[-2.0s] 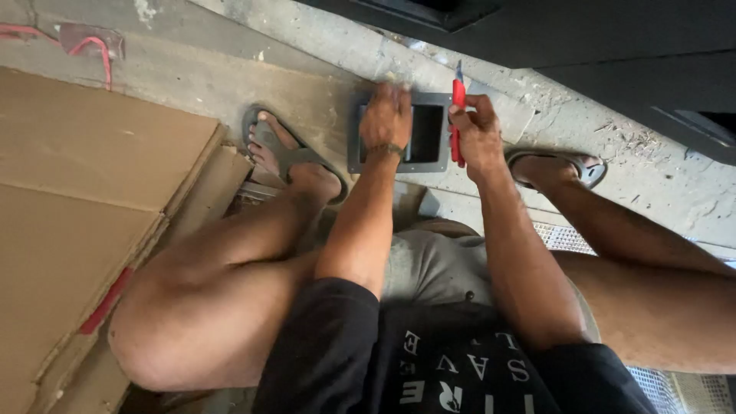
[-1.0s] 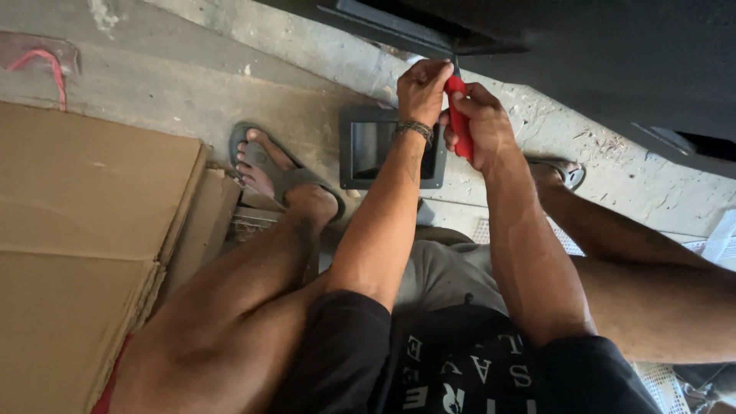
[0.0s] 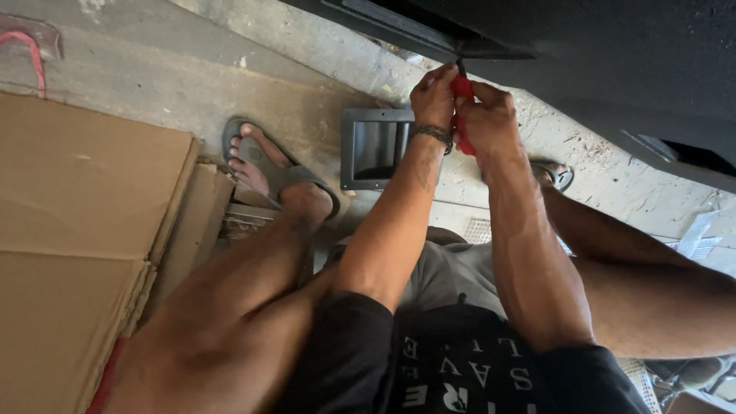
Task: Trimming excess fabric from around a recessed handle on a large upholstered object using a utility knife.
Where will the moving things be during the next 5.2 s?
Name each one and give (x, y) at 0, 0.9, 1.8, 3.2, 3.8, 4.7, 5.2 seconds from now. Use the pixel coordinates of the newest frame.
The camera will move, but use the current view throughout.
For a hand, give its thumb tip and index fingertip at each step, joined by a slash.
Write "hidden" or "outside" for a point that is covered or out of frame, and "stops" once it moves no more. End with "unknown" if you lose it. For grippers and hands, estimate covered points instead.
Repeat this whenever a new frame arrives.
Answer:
red utility knife: (463, 108) (464, 102) (468, 107) (474, 107) (472, 120) (471, 111) (469, 110)
left hand: (450, 71)/(453, 69) (444, 70)/(459, 73) (452, 74)/(458, 73) (462, 72)/(468, 70) (456, 80)/(455, 86) (452, 75)/(457, 76) (456, 76)/(459, 74)
right hand: (462, 101)/(453, 90) (463, 103)/(452, 87) (464, 105)/(457, 89) (473, 108)/(464, 84) (471, 119)/(467, 95) (469, 108)/(459, 84) (468, 109)/(459, 85)

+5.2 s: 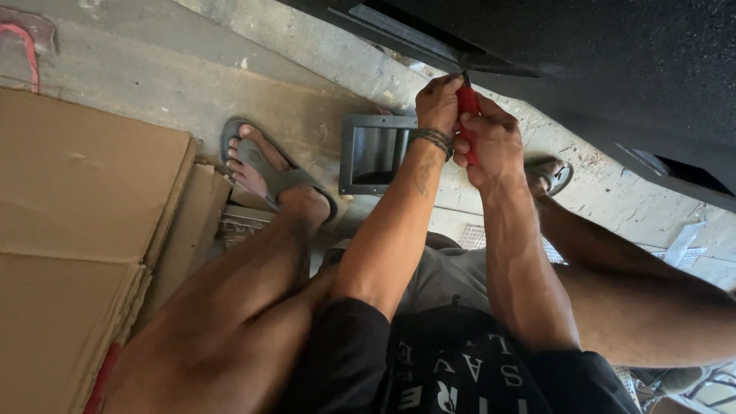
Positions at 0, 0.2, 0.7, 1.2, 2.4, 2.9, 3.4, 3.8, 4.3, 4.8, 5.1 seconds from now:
red utility knife: (468, 117) (469, 117) (467, 115) (469, 117) (482, 118) (491, 119) (508, 122) (477, 125) stops
left hand: (455, 81)/(459, 80) (456, 81)/(460, 77) (456, 79)/(460, 75) (455, 79)/(462, 75) (468, 77)/(475, 77) (478, 76)/(485, 73) (498, 73)/(507, 69) (468, 80)/(465, 82) (467, 74)/(462, 80) (466, 79)/(465, 86) (468, 77)/(467, 85)
right hand: (468, 118)/(459, 93) (468, 116)/(460, 92) (468, 119)/(458, 88) (470, 117)/(459, 94) (486, 122)/(473, 93) (494, 125)/(480, 96) (513, 132)/(499, 103) (479, 126)/(477, 103) (476, 116)/(480, 96) stops

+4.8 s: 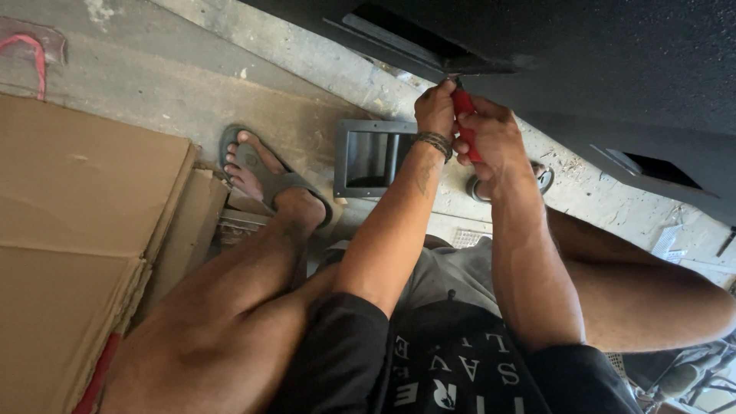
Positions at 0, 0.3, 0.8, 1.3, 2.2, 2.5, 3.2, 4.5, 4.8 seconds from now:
red utility knife: (465, 120) (464, 118) (467, 116) (471, 118) (486, 118) (488, 120) (476, 120) (483, 113) (486, 113)
left hand: (450, 81)/(450, 89) (452, 79)/(451, 88) (460, 80)/(456, 87) (466, 79)/(461, 86) (477, 76)/(472, 84) (479, 74)/(476, 83) (466, 82)/(463, 89) (475, 73)/(472, 80) (476, 72)/(473, 76)
right hand: (464, 116)/(460, 99) (463, 116)/(464, 98) (465, 114)/(465, 94) (471, 114)/(469, 92) (484, 114)/(486, 93) (481, 120)/(483, 95) (476, 117)/(473, 96) (477, 108)/(478, 87) (481, 110)/(483, 88)

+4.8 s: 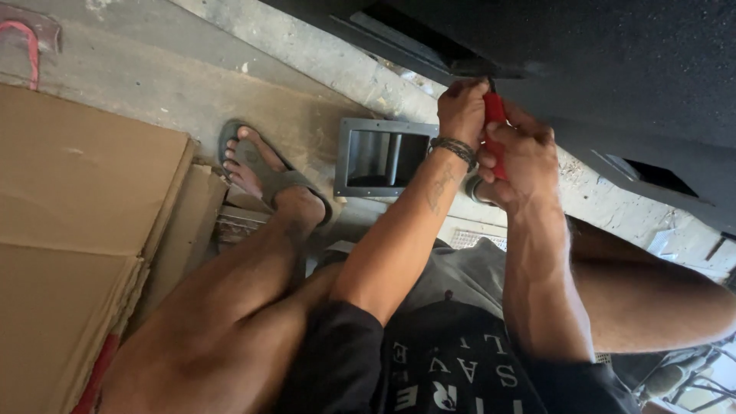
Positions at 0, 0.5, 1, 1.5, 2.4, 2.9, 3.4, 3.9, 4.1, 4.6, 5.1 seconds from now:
red utility knife: (495, 127) (502, 130) (505, 128) (480, 144) (478, 174) (472, 175) (462, 160) (469, 133) (471, 127) (480, 124) (488, 130)
left hand: (486, 82)/(482, 86) (489, 81)/(494, 82) (488, 78)/(494, 76) (466, 83)/(462, 89) (422, 71)/(453, 34) (453, 55)/(440, 48) (417, 60)/(445, 29) (439, 80)/(458, 38) (442, 76)/(450, 40) (445, 77)/(448, 45) (455, 81)/(454, 44)
right hand: (493, 126)/(495, 103) (506, 128)/(499, 100) (509, 123)/(497, 107) (501, 138)/(487, 111) (479, 173)/(474, 156) (472, 178)/(468, 156) (467, 151)/(464, 129) (482, 110)/(460, 108) (484, 103)/(463, 102) (492, 100)/(470, 98) (500, 105)/(477, 102)

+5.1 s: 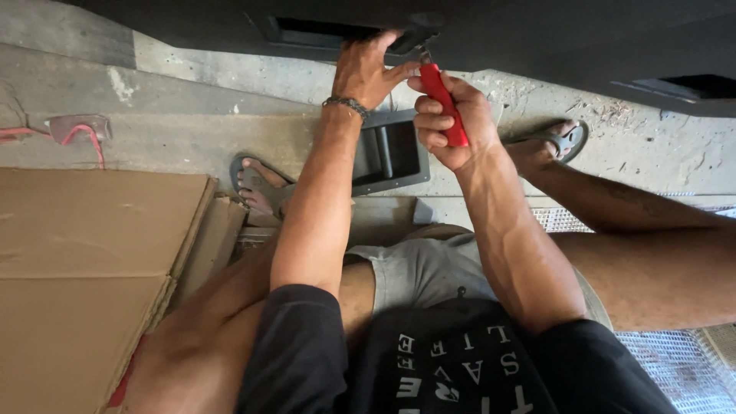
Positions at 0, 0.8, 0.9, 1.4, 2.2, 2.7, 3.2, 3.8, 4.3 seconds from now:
red utility knife: (442, 100) (439, 88) (438, 89) (439, 79) (439, 88) (432, 95) (440, 86) stops
left hand: (415, 68)/(403, 36) (438, 82)/(405, 33) (438, 83)/(409, 33) (444, 83)/(413, 37) (448, 89)/(414, 49) (444, 91)/(413, 51) (446, 84)/(414, 41) (444, 83)/(417, 38) (445, 78)/(410, 44)
right hand: (447, 73)/(417, 79) (423, 84)/(418, 90) (423, 86)/(418, 87) (426, 80)/(420, 81) (426, 86)/(422, 89) (421, 99)/(417, 100) (430, 87)/(423, 85) (432, 82)/(429, 87) (430, 78)/(425, 83)

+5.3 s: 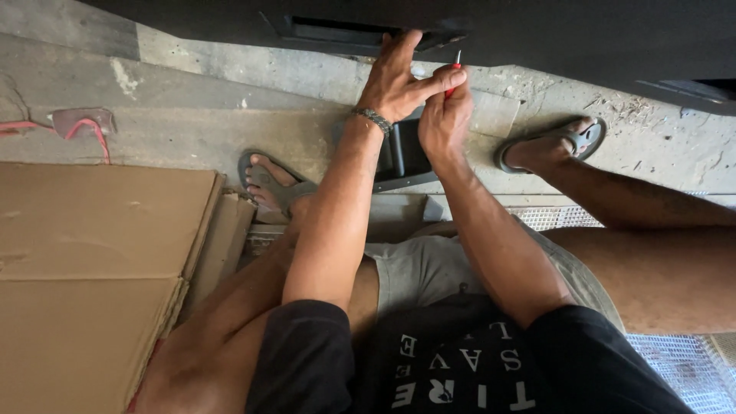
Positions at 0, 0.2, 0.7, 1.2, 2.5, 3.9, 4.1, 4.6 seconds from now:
red utility knife: (453, 80) (453, 79) (439, 100) (455, 70) (442, 75) (450, 72) (450, 67) (443, 85)
left hand: (461, 83)/(427, 48) (460, 78)/(432, 44) (454, 95)/(426, 38) (458, 89)/(431, 33) (451, 95)/(424, 22) (451, 95)/(426, 42) (456, 88)/(436, 26) (444, 106)/(421, 36)
right hand: (442, 75)/(429, 81) (439, 75)/(430, 75) (429, 104)/(425, 99) (441, 73)/(431, 75) (427, 83)/(422, 82) (434, 75)/(431, 76) (439, 73)/(425, 72) (430, 93)/(423, 88)

